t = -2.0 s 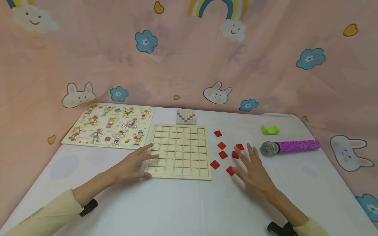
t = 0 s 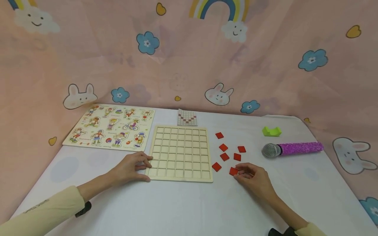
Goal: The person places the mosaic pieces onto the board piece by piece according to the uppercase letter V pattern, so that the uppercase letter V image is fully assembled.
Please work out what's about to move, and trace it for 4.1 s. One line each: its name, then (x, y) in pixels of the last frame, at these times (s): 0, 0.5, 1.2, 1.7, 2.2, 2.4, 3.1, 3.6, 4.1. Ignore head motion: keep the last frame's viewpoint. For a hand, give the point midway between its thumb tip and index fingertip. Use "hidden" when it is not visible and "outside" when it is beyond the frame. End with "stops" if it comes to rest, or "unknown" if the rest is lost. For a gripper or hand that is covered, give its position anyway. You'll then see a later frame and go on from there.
red square mosaic tile: (233, 171) (233, 172) (225, 167) (215, 164) (206, 163) (202, 163) (188, 162) (183, 164) (180, 165)
right hand: (240, 171) (241, 169) (232, 165) (223, 163) (214, 161) (210, 160) (196, 161) (190, 163) (188, 163)

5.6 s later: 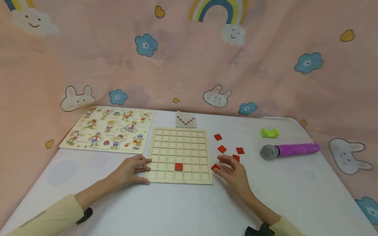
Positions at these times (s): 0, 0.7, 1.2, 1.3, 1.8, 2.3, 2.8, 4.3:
red square mosaic tile: (216, 168) (216, 168) (217, 170) (217, 170) (218, 171) (215, 167) (204, 162) (175, 159)
right hand: (221, 163) (223, 168) (224, 169) (225, 169) (226, 168) (222, 164) (211, 160) (183, 156)

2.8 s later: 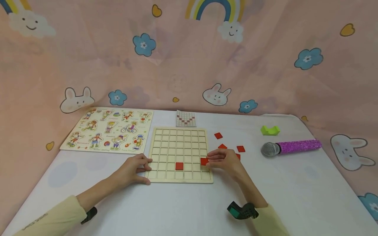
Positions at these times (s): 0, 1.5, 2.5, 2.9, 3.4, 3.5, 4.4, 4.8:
red square mosaic tile: (204, 161) (176, 159) (172, 158) stops
right hand: (212, 158) (184, 155) (180, 155) (180, 155) (183, 154) (184, 154) (213, 150) (228, 152)

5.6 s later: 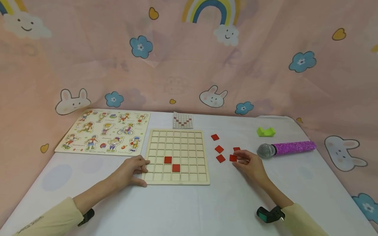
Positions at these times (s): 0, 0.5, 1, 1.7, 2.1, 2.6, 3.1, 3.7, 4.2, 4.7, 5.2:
red square mosaic tile: (233, 158) (232, 161) (233, 161) (229, 159) (221, 155) (208, 152) (196, 151) (182, 150) (172, 151) (166, 151) (163, 152)
right hand: (239, 157) (239, 160) (241, 160) (238, 157) (229, 153) (216, 150) (204, 149) (190, 147) (180, 148) (173, 149) (170, 149)

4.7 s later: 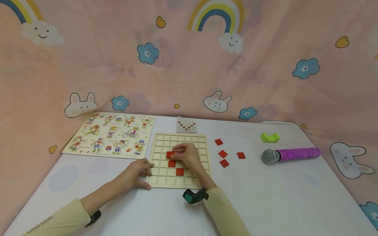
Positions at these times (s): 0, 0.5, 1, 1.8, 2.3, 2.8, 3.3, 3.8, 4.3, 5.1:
right hand: (177, 152) (174, 153) (173, 153) (174, 153) (176, 152) (191, 152) (218, 153) (234, 158) (232, 162) (229, 164)

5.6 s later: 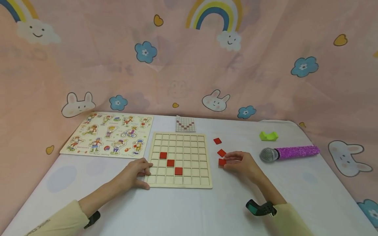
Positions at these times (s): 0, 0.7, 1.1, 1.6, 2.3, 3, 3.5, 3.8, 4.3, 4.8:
red square mosaic tile: (222, 162) (207, 154) (196, 150) (182, 149) (172, 148) (167, 147) (163, 147) (160, 148) (158, 148) (156, 148)
right hand: (229, 160) (214, 151) (204, 148) (189, 146) (180, 145) (175, 145) (171, 145) (168, 144) stops

